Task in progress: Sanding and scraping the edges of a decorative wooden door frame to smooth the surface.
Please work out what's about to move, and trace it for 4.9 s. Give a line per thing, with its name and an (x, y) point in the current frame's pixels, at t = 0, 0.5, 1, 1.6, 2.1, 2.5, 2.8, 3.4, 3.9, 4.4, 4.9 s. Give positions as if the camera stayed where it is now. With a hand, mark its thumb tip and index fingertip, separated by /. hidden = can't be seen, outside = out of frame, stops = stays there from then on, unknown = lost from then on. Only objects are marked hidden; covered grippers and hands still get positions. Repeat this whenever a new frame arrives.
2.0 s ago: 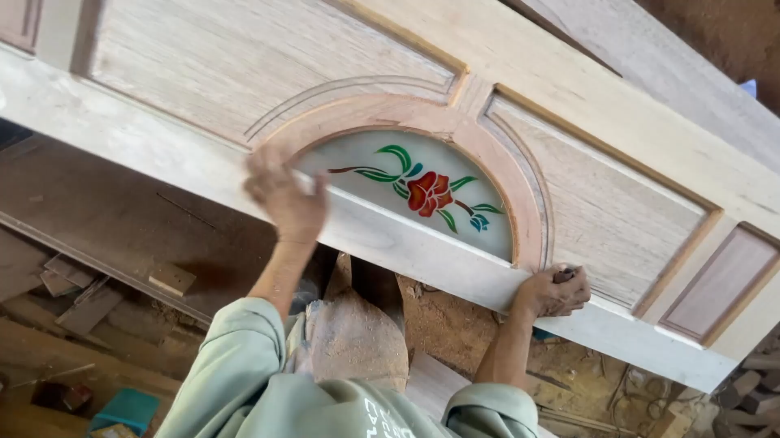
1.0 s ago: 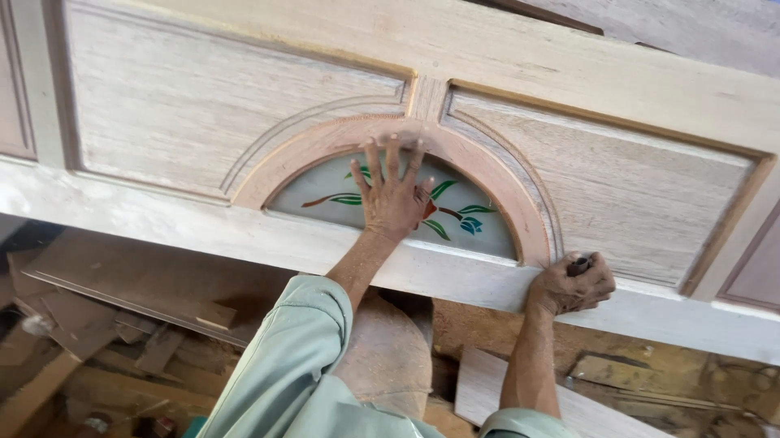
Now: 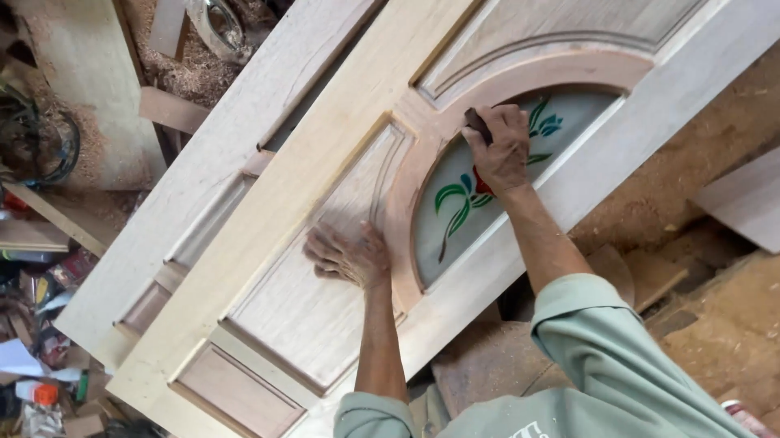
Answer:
folded dark brown sandpaper: (478, 125) (401, 204) (424, 151) (431, 137) (447, 134) (434, 160) (444, 142) (448, 184) (429, 177) (434, 183) (457, 183)
left hand: (367, 222)/(323, 223) (237, 215)/(200, 215) (237, 213)/(206, 212) (234, 216)/(208, 213) (236, 215)/(223, 221) (239, 214)/(215, 213) (239, 214)/(213, 212) (237, 215)/(215, 213) stops
right hand: (463, 124)/(475, 113) (399, 216)/(404, 194) (425, 163)/(433, 146) (435, 147)/(440, 137) (443, 144)/(456, 127) (433, 164)/(444, 147) (442, 153)/(450, 138) (441, 184)/(456, 178) (422, 179)/(432, 174) (432, 183)/(456, 177) (448, 179)/(459, 175)

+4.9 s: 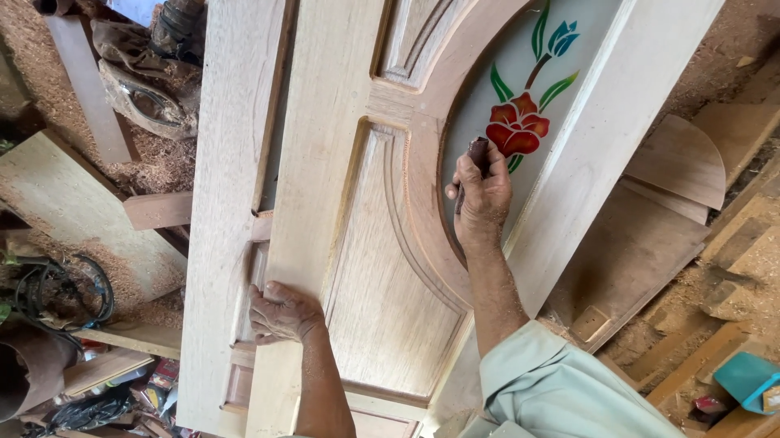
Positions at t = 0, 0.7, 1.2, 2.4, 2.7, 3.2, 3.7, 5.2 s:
folded dark brown sandpaper: (477, 156) (456, 155) (460, 135) (464, 135) (457, 146) (459, 145) (460, 140) (528, 99)
right hand: (463, 157)/(475, 144) (445, 150)/(470, 134) (447, 127)/(469, 116) (450, 130)/(466, 129) (447, 143)/(464, 132) (449, 144)/(463, 136) (448, 137)/(464, 124) (512, 93)/(523, 86)

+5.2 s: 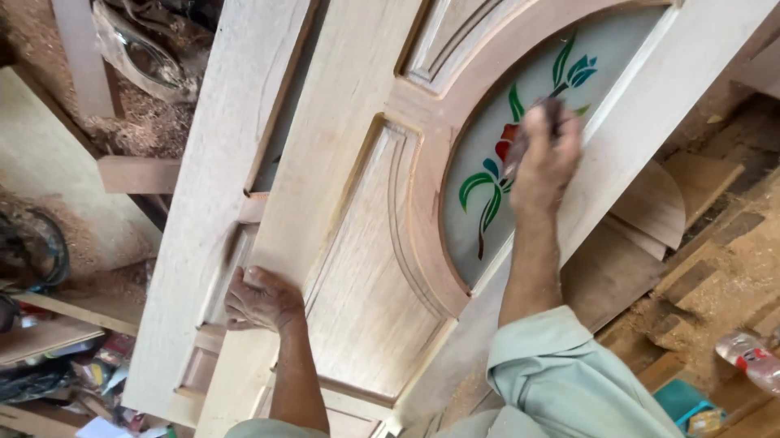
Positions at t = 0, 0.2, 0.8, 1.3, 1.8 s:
folded dark brown sandpaper: (547, 119) (485, 161) (471, 136) (460, 157) (528, 165)
right hand: (535, 111)/(543, 106) (475, 160)/(490, 152) (469, 135)/(473, 128) (457, 158)/(460, 148) (512, 179)/(519, 154)

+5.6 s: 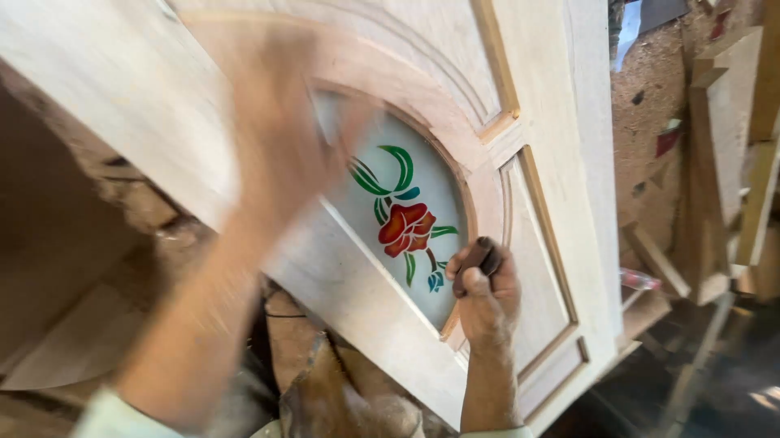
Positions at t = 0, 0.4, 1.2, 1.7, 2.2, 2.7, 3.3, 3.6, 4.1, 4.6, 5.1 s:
folded dark brown sandpaper: (477, 264) (442, 326) (434, 314) (430, 331) (428, 331) (427, 330) (434, 326) (439, 328) (426, 332) (411, 320) (431, 325)
right hand: (469, 269)/(475, 244) (421, 339)/(439, 309) (457, 318)/(457, 304) (425, 341)/(429, 308) (433, 336)/(435, 320) (429, 335)/(447, 316) (435, 338)/(449, 309) (445, 344)/(450, 314) (436, 340)/(435, 319) (415, 331)/(429, 307) (440, 323)/(429, 309)

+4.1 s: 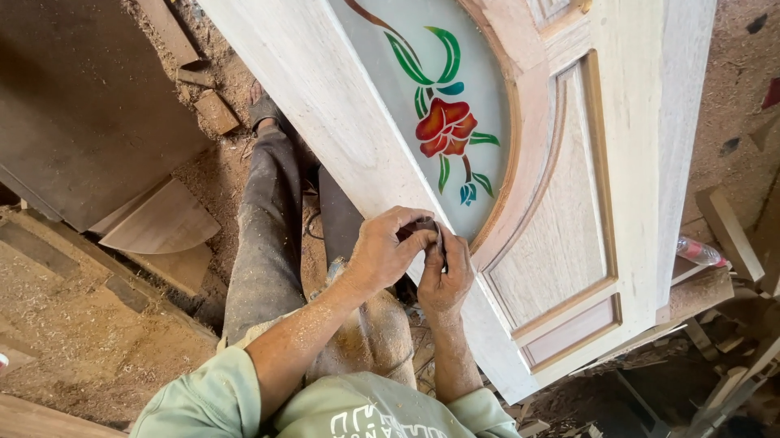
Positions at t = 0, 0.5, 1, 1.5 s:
folded dark brown sandpaper: (433, 236) (419, 221) (439, 231) (447, 244)
left hand: (436, 231)/(432, 216) (428, 213)/(418, 206) (435, 202)/(443, 184) (458, 225)/(458, 210)
right hand: (440, 243)/(443, 224) (422, 233)/(438, 209) (449, 235)/(441, 220) (464, 232)/(442, 233)

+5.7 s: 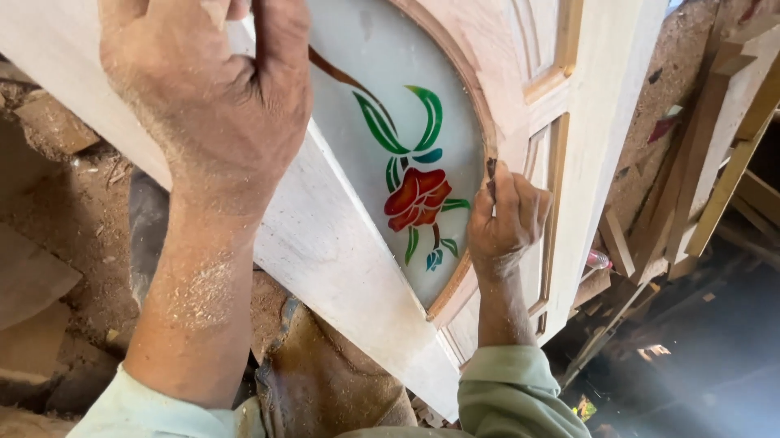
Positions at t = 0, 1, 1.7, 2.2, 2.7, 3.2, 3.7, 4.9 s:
folded dark brown sandpaper: (491, 178) (492, 170) (501, 192) (484, 164) (494, 156) stops
right hand: (500, 182)/(501, 166) (494, 176)/(499, 161) (497, 204)/(504, 189) (491, 173)/(499, 161) (498, 165)/(503, 154) (494, 163)/(500, 157) (493, 158)/(501, 150) (502, 163)/(499, 155)

